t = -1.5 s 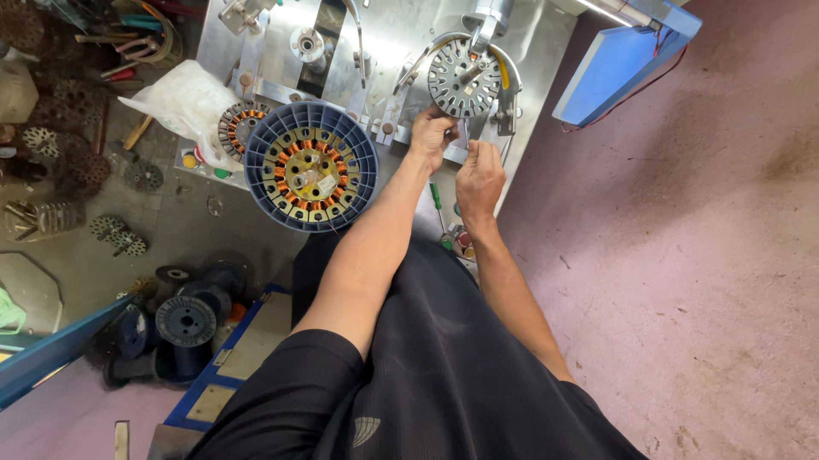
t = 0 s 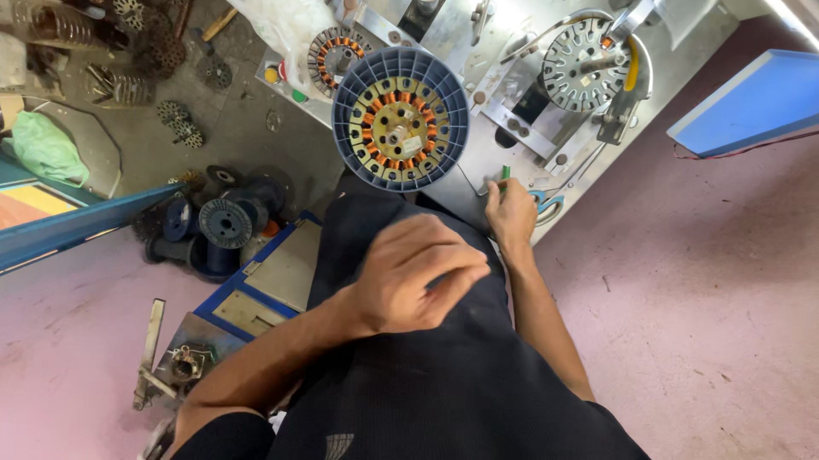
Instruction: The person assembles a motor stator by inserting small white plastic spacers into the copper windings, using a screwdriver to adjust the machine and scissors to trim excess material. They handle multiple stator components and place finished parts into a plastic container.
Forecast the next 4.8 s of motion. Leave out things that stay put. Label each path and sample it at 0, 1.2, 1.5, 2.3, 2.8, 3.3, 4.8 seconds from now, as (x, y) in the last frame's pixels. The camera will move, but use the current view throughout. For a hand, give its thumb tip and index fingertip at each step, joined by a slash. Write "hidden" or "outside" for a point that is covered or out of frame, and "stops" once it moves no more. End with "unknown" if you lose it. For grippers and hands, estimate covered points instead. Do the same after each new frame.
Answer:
copper-wound stator with green rim: (399, 130) (424, 126) (419, 124) (446, 161) (413, 143) (429, 137) (426, 131)
left hand: (487, 268)/(479, 255) (411, 149)/(404, 119) (416, 142)/(403, 134) (295, 110)/(278, 102) outside (377, 78)/(386, 72) (406, 99)/(403, 97)
right hand: (491, 182)/(500, 183) (429, 246)/(427, 265) (311, 355)/(299, 331) (368, 197)/(439, 92) (331, 129)/(400, 71) (441, 145)/(477, 129) (548, 168)/(577, 157)

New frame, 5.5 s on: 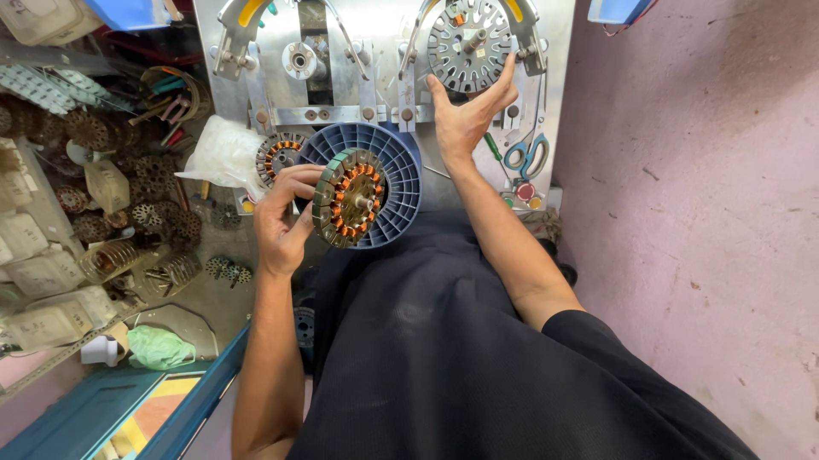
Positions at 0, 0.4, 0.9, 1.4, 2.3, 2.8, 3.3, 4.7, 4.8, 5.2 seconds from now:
copper-wound stator with green rim: (349, 198) (355, 203) (351, 213) (340, 214) (298, 214) (259, 230) (286, 225) (311, 209) (310, 210) (317, 213)
silver slotted stator core: (468, 47) (473, 45) (470, 38) (415, 59) stops
left hand: (322, 204)/(323, 198) (319, 215)/(317, 211) (315, 217)/(308, 193) (314, 218)/(310, 212) (100, 296)/(110, 293) (244, 235)/(249, 229) (261, 218)/(268, 220) (314, 246)/(310, 228) (310, 242)/(308, 228) (313, 241)/(315, 223)
right hand: (429, 79)/(515, 56) (432, 73)/(519, 52) (435, 76)/(516, 46) (437, 150)/(485, 125) (272, 258)/(257, 264) (278, 272)/(290, 278) (322, 250)/(330, 257) (342, 246)/(311, 244) (332, 233)/(311, 228) (340, 237)/(330, 234)

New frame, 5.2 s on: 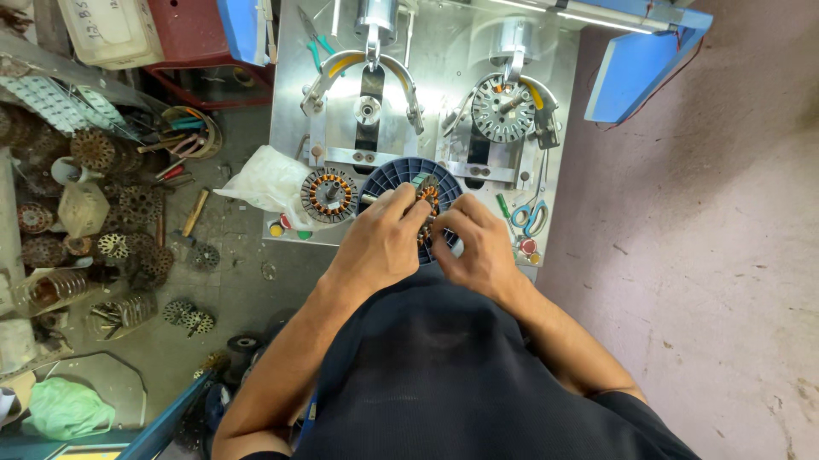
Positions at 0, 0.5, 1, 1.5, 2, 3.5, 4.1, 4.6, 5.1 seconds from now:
copper-wound stator with green rim: (425, 204) (426, 205) (425, 206) (424, 210) (423, 208) (410, 230) (412, 209) stops
left hand: (415, 228)/(423, 212) (414, 232)/(422, 214) (414, 233)/(422, 217) (415, 230)/(421, 214) (415, 233)/(423, 214) (424, 207)/(424, 201) (407, 208)/(399, 198) (396, 208)/(384, 200) (372, 202)/(365, 199)
right hand: (438, 228)/(437, 221) (440, 223)/(441, 214) (436, 234)/(436, 223) (438, 227)/(438, 220) (441, 226)/(442, 219) (433, 233)/(422, 225) (422, 223)/(430, 202) (427, 218)/(425, 209) (433, 218)/(440, 202)

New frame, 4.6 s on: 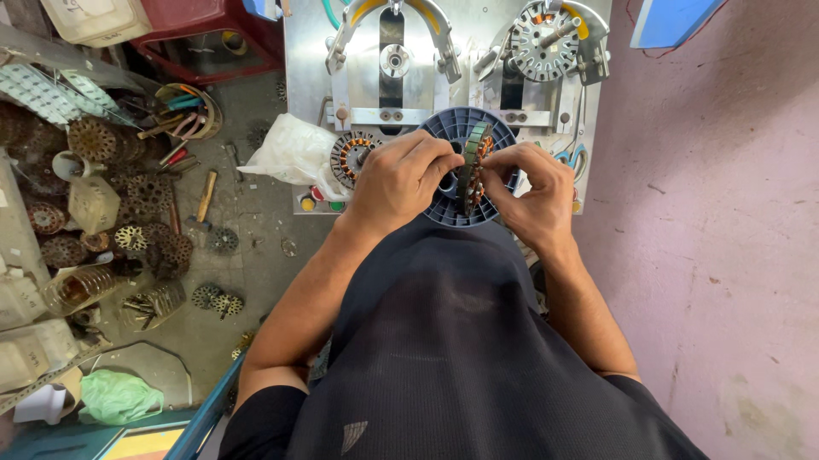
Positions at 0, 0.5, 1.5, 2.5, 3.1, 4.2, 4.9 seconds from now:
copper-wound stator with green rim: (475, 167) (467, 167) (466, 163) (468, 162) (490, 152) (497, 148) (487, 158)
left hand: (459, 161)/(445, 154) (423, 159)/(415, 157) (319, 220)/(320, 213) (427, 146)/(432, 153) (503, 151)/(496, 144) (491, 156)/(480, 161) (487, 156)/(486, 158)
right hand: (487, 170)/(486, 160) (494, 169)/(502, 151) (429, 205)/(432, 165) (510, 164)/(516, 164) (545, 157)/(545, 143) (559, 132)/(587, 121) (503, 166)/(507, 160)

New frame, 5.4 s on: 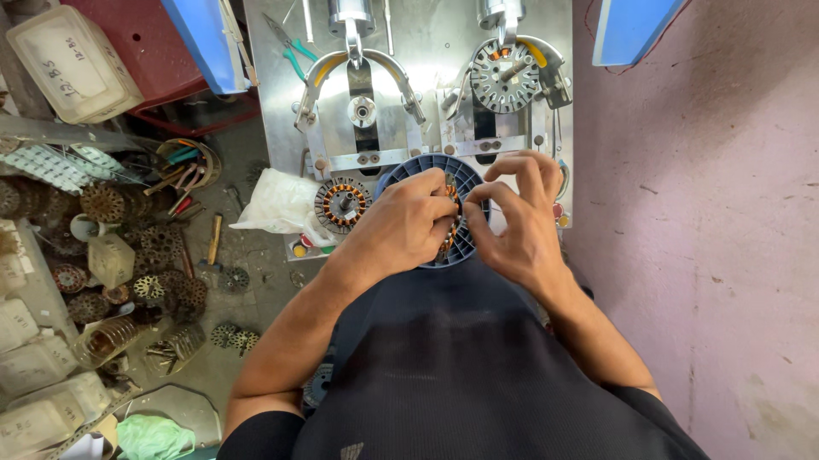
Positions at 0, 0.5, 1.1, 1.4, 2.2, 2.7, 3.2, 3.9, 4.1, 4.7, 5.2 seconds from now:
silver slotted stator core: (504, 77) (504, 77) (504, 77) (504, 77) (504, 77) (504, 77) (504, 77) (504, 77) (504, 77) (504, 77) (533, 66)
left hand: (450, 221)/(451, 218) (451, 224)/(449, 222) (452, 223)/(452, 221) (452, 225)/(451, 222) (453, 220)/(454, 217) (458, 209)/(455, 203) (457, 215)/(463, 191) (419, 187)/(413, 192) (426, 201)/(419, 202) (437, 209)/(438, 198) (437, 208)/(431, 207)
right hand: (471, 218)/(474, 210) (463, 234)/(464, 222) (464, 230)/(466, 219) (461, 230)/(466, 220) (463, 239)/(467, 228) (479, 227)/(486, 219) (467, 212)/(473, 202) (460, 213)/(471, 203) (466, 212)/(478, 202) (491, 106)/(518, 71) (485, 97)/(515, 48)

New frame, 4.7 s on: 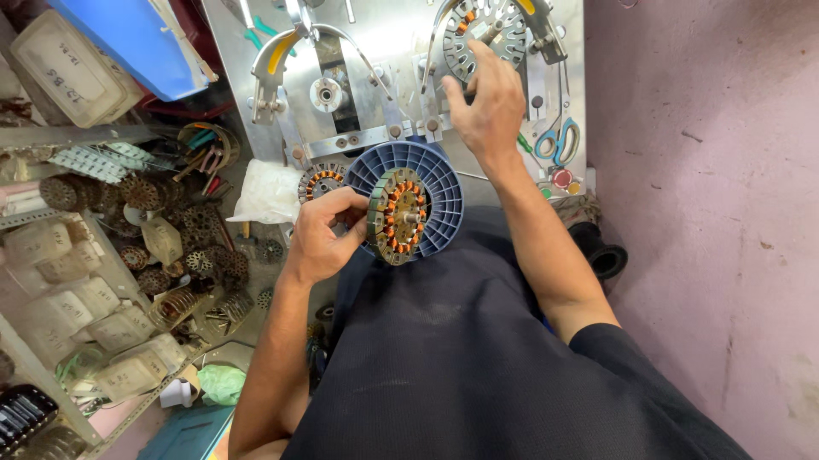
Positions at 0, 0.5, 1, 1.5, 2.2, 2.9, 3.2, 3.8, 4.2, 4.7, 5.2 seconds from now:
copper-wound stator with green rim: (398, 216) (399, 217) (398, 219) (396, 219) (380, 248) (366, 253) (380, 260) (372, 245) stops
silver slotted stator core: (484, 38) (487, 29) (479, 29) (455, 56) (343, 156) stops
blue-handled scissors: (559, 128) (559, 128) (559, 128) (559, 128) (570, 129) (617, 150) (568, 226) (456, 315) (450, 311) stops
left hand: (371, 219)/(372, 206) (370, 218)/(365, 216) (363, 222)/(359, 221) (344, 227)/(340, 226) (378, 300)/(367, 201) (384, 285)/(364, 232) (386, 259)/(381, 247) (377, 244)/(384, 236) (390, 237)/(392, 231) stops
right hand: (447, 81)/(470, 37) (446, 66)/(474, 1) (446, 68)/outside (442, 74)/(452, 11) (550, 157)/(571, 148) (570, 185)/(589, 176) (519, 279)/(528, 252) (432, 389)/(432, 344) (434, 372)/(437, 347) (436, 362)/(437, 338) (434, 363)/(438, 338)

